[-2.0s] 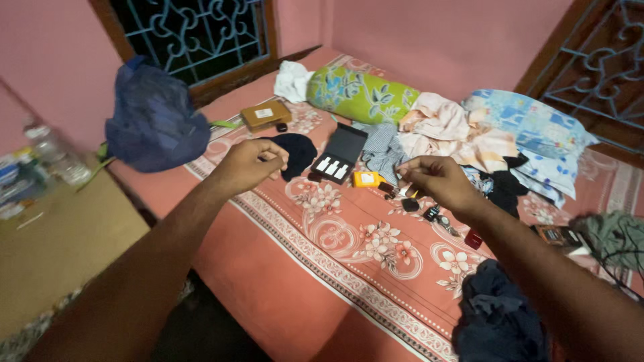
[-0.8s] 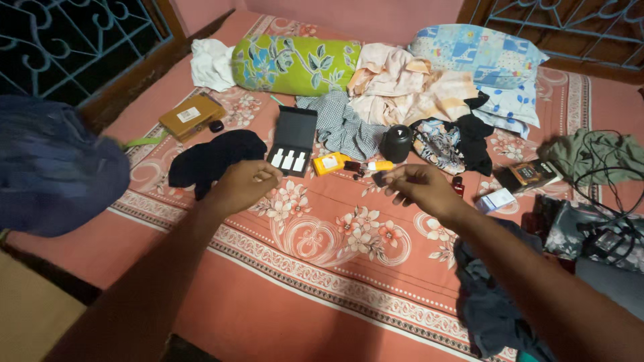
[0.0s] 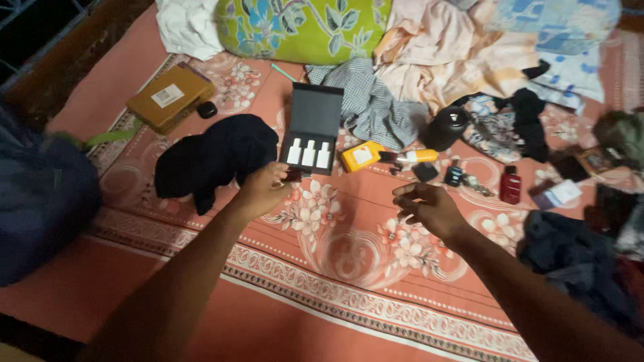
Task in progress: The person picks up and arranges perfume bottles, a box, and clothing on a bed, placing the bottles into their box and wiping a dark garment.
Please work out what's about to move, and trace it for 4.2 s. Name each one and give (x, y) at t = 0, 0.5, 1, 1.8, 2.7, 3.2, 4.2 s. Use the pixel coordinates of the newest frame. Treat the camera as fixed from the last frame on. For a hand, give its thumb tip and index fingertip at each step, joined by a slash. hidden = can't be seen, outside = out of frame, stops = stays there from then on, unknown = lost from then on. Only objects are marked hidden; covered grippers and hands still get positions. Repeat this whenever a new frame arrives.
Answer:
black perfume gift box: (313, 129) (313, 129) (316, 124) (343, 123) (486, 235) (471, 269) (462, 264)
left hand: (294, 185)/(291, 170) (300, 155)/(289, 148) (288, 157)/(285, 152) (308, 164)/(309, 156) (437, 272)/(435, 260) (428, 307)/(425, 294) (436, 325)/(425, 304)
right hand: (400, 200)/(397, 196) (340, 169)/(346, 161) (330, 160)/(334, 151) (367, 172)/(366, 168) (509, 303)/(507, 290) (498, 328)/(502, 316) (488, 342)/(493, 322)

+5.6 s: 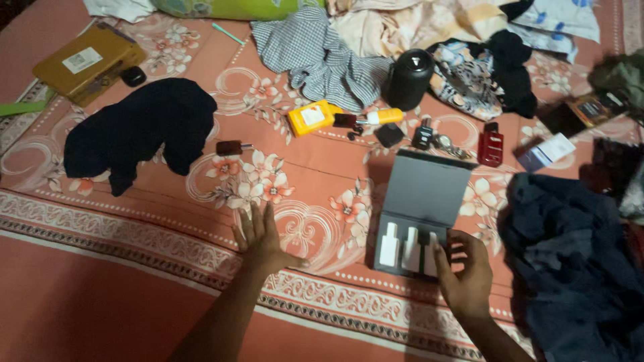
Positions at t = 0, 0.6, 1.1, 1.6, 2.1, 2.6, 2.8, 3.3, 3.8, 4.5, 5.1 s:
small dark red perfume bottle: (346, 120) (346, 120) (346, 120) (346, 117) (350, 200) (382, 227) (411, 219) (386, 231) (348, 233) (347, 236) (355, 231)
left hand: (304, 266)/(265, 203) (310, 256)/(269, 194) (309, 258)/(269, 200) (308, 249)/(268, 197) (304, 248)/(271, 194) (390, 244)/(391, 231) (405, 233)/(403, 228) (393, 247)/(390, 236) (342, 237)/(343, 221) (322, 248)/(312, 192) (396, 182)/(392, 158)
right hand: (437, 248)/(452, 234) (341, 162)/(341, 153) (334, 125)/(339, 105) (345, 122)/(349, 107) (357, 192)/(354, 190) (392, 219)/(398, 235) (414, 230)/(405, 229) (417, 250)/(414, 234) (349, 254)/(353, 226) (355, 236)/(345, 225) (420, 166)/(426, 153)

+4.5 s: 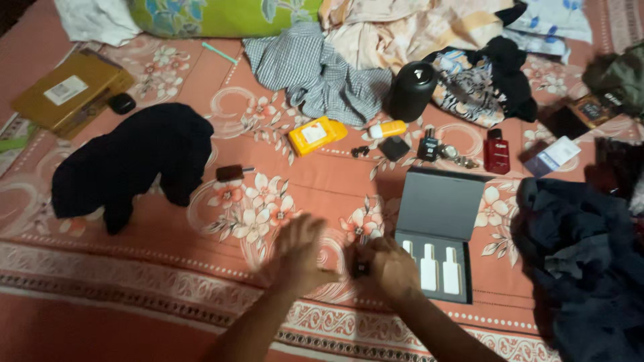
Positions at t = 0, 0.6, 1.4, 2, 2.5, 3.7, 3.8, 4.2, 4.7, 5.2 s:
small teal perfume bottle: (428, 147) (428, 147) (433, 141) (438, 126) (430, 135) (351, 257) stops
small brown perfume bottle: (231, 173) (231, 173) (231, 173) (231, 173) (231, 173) (231, 173) (231, 173) (231, 173) (231, 173) (247, 167)
left hand: (339, 280)/(324, 220) (412, 205)/(406, 180) (427, 157)/(431, 123) (436, 139)/(445, 106) (422, 155)/(434, 112) (345, 275)/(350, 245) (345, 276)/(351, 244) (348, 273)/(351, 243) (319, 254)/(316, 224) (239, 185)/(235, 163)
right hand: (372, 264)/(360, 251) (440, 190)/(444, 175) (440, 150)/(437, 128) (450, 134)/(449, 111) (440, 157)/(447, 117) (354, 278)/(357, 249) (356, 281)/(358, 250) (353, 281)/(357, 247) (351, 263)/(357, 224) (282, 188)/(281, 165)

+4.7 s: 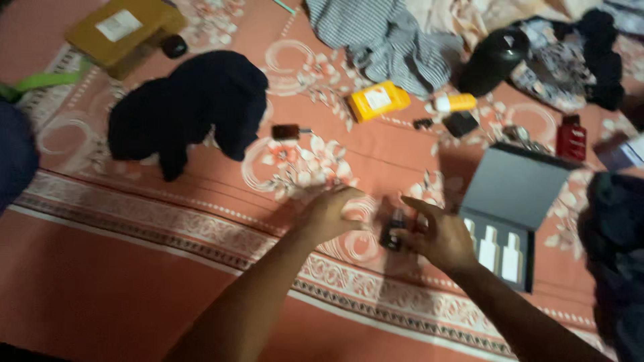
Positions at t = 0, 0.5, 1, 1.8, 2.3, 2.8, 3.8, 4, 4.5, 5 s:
small brown perfume bottle: (288, 132) (290, 127) (298, 131) (343, 151) (367, 226) (373, 237) (365, 238) (360, 238) (359, 245) (360, 236)
left hand: (363, 225)/(363, 194) (285, 145)/(282, 122) (292, 138)/(293, 117) (339, 156)/(339, 151) (366, 225)/(364, 213) (368, 233)/(369, 221) (358, 228)/(360, 222) (356, 234)/(355, 225) (375, 237)/(362, 237) (376, 242)/(362, 240)
right hand: (399, 237)/(408, 198) (330, 153)/(330, 129) (305, 135)/(304, 124) (348, 167)/(354, 118) (376, 249)/(385, 237) (375, 255)/(382, 225) (380, 269)/(381, 233) (377, 271)/(381, 236) (370, 275)/(380, 244) (369, 281)/(380, 253)

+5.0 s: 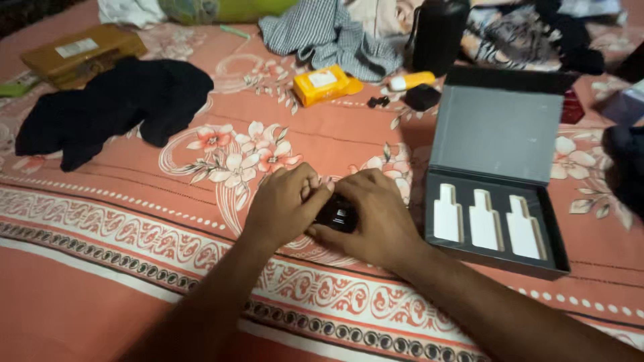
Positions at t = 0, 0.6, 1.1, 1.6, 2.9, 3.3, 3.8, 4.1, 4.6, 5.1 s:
small brown perfume bottle: (315, 201) (320, 202) (316, 213) (380, 179) (461, 202) (462, 206) (458, 197) (468, 184) (425, 160) (443, 161)
dark blue-grey garment: (627, 171) (627, 171) (627, 171) (627, 171) (627, 171) outside outside outside outside outside
left hand: (330, 187)/(310, 189) (331, 229)/(310, 191) (309, 250)/(315, 216) (402, 221)/(380, 164) (478, 245)/(453, 166) (466, 242)/(450, 176) (467, 234)/(457, 178) (473, 223)/(480, 177) (419, 190)/(440, 157) (437, 207)/(440, 159)
right hand: (316, 236)/(334, 196) (394, 248)/(411, 205) (428, 241)/(443, 200) (460, 201)/(474, 168) (478, 210)/(476, 174) outside outside outside/(635, 128) (505, 217)/(499, 172) (498, 231)/(495, 187)

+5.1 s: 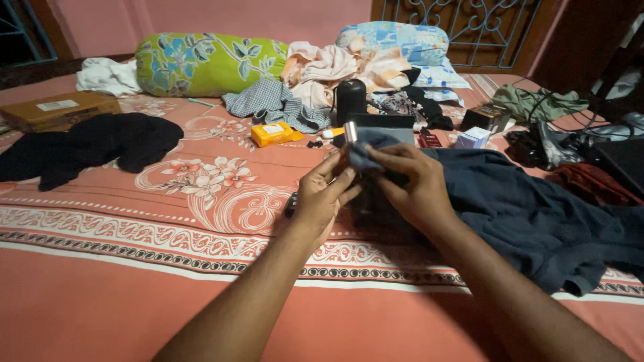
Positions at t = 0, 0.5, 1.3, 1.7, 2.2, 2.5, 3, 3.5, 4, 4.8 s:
small brown perfume bottle: (351, 147) (347, 170) (364, 176) (353, 167) (339, 156) (344, 164) (346, 162) (355, 150) (401, 141) (395, 142)
dark blue-grey garment: (503, 209) (498, 209) (505, 208) (497, 210) (496, 210) (501, 210) (499, 210) (503, 207) (514, 200) (541, 221)
left hand: (351, 171)/(350, 149) (352, 172)/(343, 160) (353, 173)/(363, 154) (349, 175)/(351, 148) (337, 173)/(338, 145) (334, 166)/(340, 146) (344, 168)/(341, 146) (351, 154)/(346, 126) (393, 142)/(390, 118) (388, 146)/(382, 120)
right hand: (382, 177)/(372, 147) (397, 155)/(400, 132) (415, 154)/(416, 131) (372, 189)/(353, 165) (370, 196)/(348, 170) (387, 179)/(373, 147) (388, 174)/(381, 145) (414, 154)/(410, 126) (558, 148)/(566, 125) (428, 132)/(428, 109)

